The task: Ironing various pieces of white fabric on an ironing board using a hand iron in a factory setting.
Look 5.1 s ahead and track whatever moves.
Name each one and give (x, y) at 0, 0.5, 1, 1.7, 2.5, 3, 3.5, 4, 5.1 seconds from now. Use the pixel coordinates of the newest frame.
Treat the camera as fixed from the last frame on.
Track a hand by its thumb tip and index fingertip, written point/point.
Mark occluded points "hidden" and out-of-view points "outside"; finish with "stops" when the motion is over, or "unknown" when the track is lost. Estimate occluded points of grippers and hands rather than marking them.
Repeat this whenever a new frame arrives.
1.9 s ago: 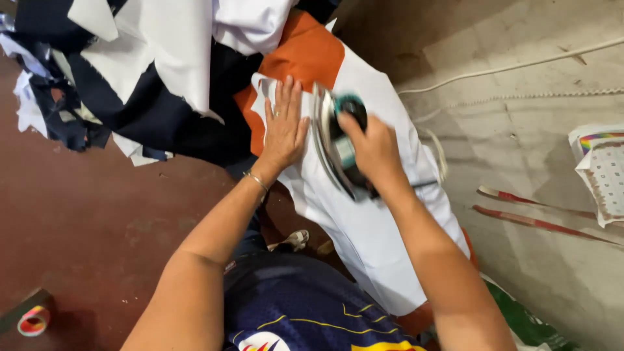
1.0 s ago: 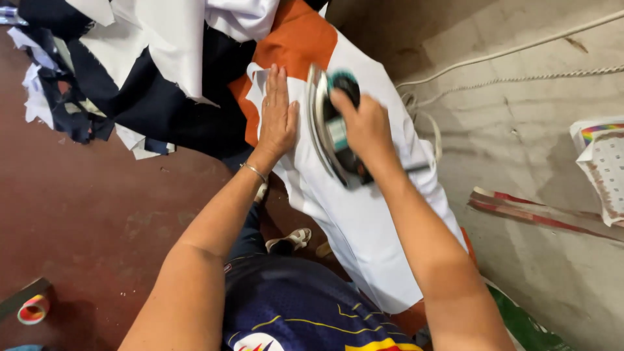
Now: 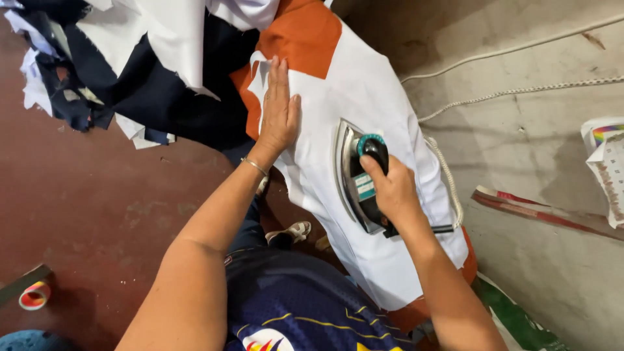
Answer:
black and teal clothes iron: (363, 178) (364, 180) (363, 177) (368, 189) (387, 212) (431, 298) (437, 277) (409, 265) (402, 202)
white fabric garment piece: (333, 156) (333, 156) (333, 156) (333, 156) (333, 156) (363, 175) (361, 163) (362, 155) (359, 160)
left hand: (296, 98)/(283, 64) (295, 97)/(282, 64) (295, 97)/(284, 63) (294, 98)/(281, 65) (307, 108)/(296, 76) (390, 177)/(384, 136) (371, 165)/(371, 128) (364, 119)/(352, 77) (346, 102)/(337, 63)
right hand: (366, 156)/(373, 175) (365, 156)/(378, 177) (363, 151)/(375, 171) (371, 169)/(382, 189) (389, 190)/(394, 201) (438, 291)/(441, 316) (435, 272)/(441, 281) (412, 269)/(414, 267) (405, 194)/(410, 207)

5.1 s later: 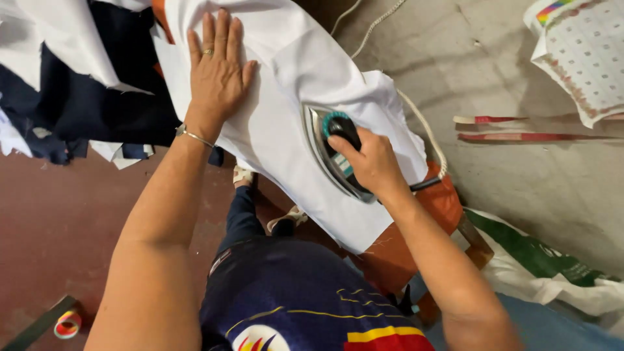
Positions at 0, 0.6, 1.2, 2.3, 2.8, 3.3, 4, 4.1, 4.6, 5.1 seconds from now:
black and teal clothes iron: (337, 150) (343, 150) (376, 187) (340, 157) (341, 162) (351, 161) (328, 145) (316, 126) (327, 139) (318, 122)
white fabric garment piece: (291, 122) (291, 122) (294, 115) (274, 101) (283, 100) (280, 86) (261, 90) stops
left hand: (256, 58)/(235, 17) (258, 57)/(229, 13) (298, 109)/(312, 87) (259, 44)/(271, 14) (293, 16)/(290, 23) (286, 61)/(286, 57) (267, 88)/(278, 49) (267, 88)/(276, 45) (266, 87)/(274, 38) (259, 84)/(265, 17)
right hand: (335, 140)/(350, 154) (341, 140)/(349, 140) (375, 181)/(388, 190) (339, 148)/(349, 153) (344, 158)/(350, 156) (357, 158)/(365, 165) (328, 141)/(336, 133) (314, 114)/(326, 115) (326, 128)/(337, 130) (312, 102)/(328, 119)

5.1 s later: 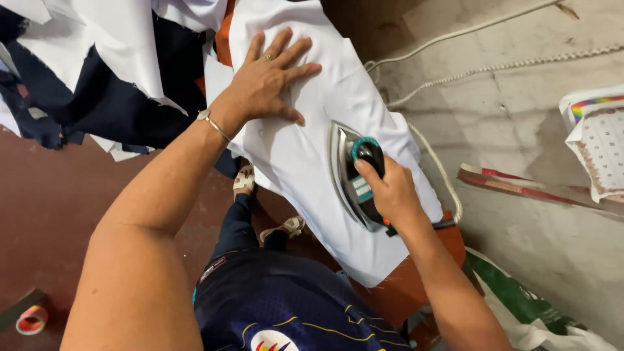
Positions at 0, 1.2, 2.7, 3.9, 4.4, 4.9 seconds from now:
black and teal clothes iron: (359, 175) (345, 155) (370, 219) (408, 264) (362, 197) (352, 171)
white fabric garment piece: (317, 141) (317, 141) (320, 154) (332, 157) (315, 143) (315, 143)
left hand: (302, 125)/(319, 65) (301, 121)/(319, 56) (289, 129)/(310, 65) (291, 124)/(308, 56) (290, 126)/(306, 57) (285, 121)/(298, 51)
right hand: (360, 159)/(366, 171) (344, 129)/(357, 145) (371, 210)/(377, 216) (409, 263)/(412, 253) (361, 186)/(366, 189) (347, 157)/(348, 163)

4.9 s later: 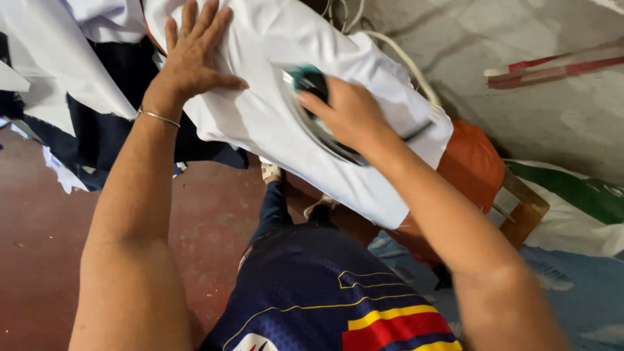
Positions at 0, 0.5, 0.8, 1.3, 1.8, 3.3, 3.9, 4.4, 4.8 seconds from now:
black and teal clothes iron: (317, 109) (400, 152) (326, 81) (403, 144) (435, 205) (444, 152) (431, 152) (433, 153) (421, 137)
white fabric garment piece: (278, 107) (278, 107) (278, 107) (278, 107) (291, 87) (279, 89) (275, 95) (276, 93) (266, 86)
left hand: (243, 87)/(227, 10) (248, 85)/(229, 8) (245, 85)/(227, 6) (251, 83)/(231, 3) (402, 102)/(404, 76) (410, 79)/(408, 75) (409, 75)/(407, 74) (408, 80)/(404, 77) (406, 73)/(402, 68)
right hand: (300, 96)/(314, 103) (383, 159)/(398, 151) (288, 74)/(306, 80) (362, 141)/(379, 150) (402, 201)/(420, 207) (425, 153)/(438, 162) (414, 157)/(424, 157) (416, 156)/(426, 163) (398, 133)/(412, 144)

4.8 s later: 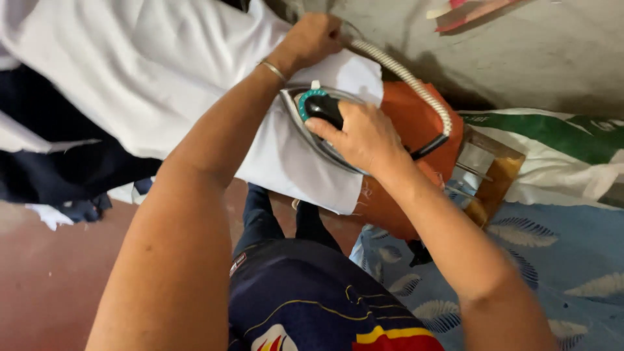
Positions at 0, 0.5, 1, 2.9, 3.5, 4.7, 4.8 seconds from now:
black and teal clothes iron: (326, 122) (432, 178) (499, 204) (495, 198) stops
white fabric garment piece: (190, 88) (228, 91) (256, 92) outside (246, 101) (241, 100) (241, 100)
left hand: (338, 43)/(332, 38) (324, 36)/(291, 32) outside outside (115, 118)/(120, 120) (346, 176)/(349, 131) (351, 177)/(351, 131)
right hand: (310, 118)/(339, 126) (432, 157)/(433, 179) (511, 170)/(504, 196) unknown

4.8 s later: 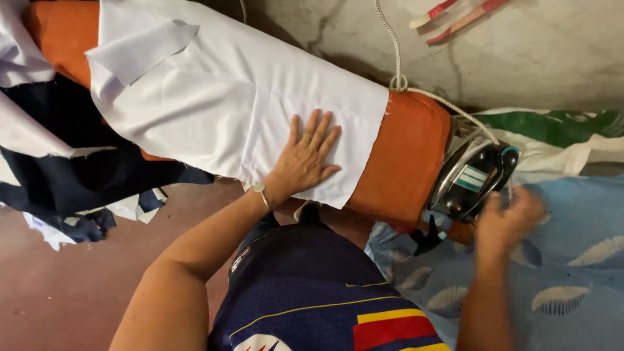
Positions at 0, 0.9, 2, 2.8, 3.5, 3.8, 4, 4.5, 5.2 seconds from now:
black and teal clothes iron: (474, 177) (391, 176) (328, 123) (338, 117) (420, 135) (432, 145) (382, 149) (312, 117) (432, 173)
left hand: (342, 168)/(340, 126) (319, 169)/(302, 124) (318, 168)/(284, 120) (309, 128)/(281, 99) (313, 133)/(280, 97) (331, 172)/(321, 134) (326, 182)/(320, 148) (319, 192)/(314, 160) (353, 195)/(342, 155)
right hand: (488, 194)/(503, 186) (397, 168)/(413, 190) (322, 114)/(354, 123) (327, 105)/(361, 114) (416, 115)/(432, 135) (429, 130)/(441, 147) (380, 136)/(401, 151) (296, 100)/(326, 113) (435, 159)/(443, 177)

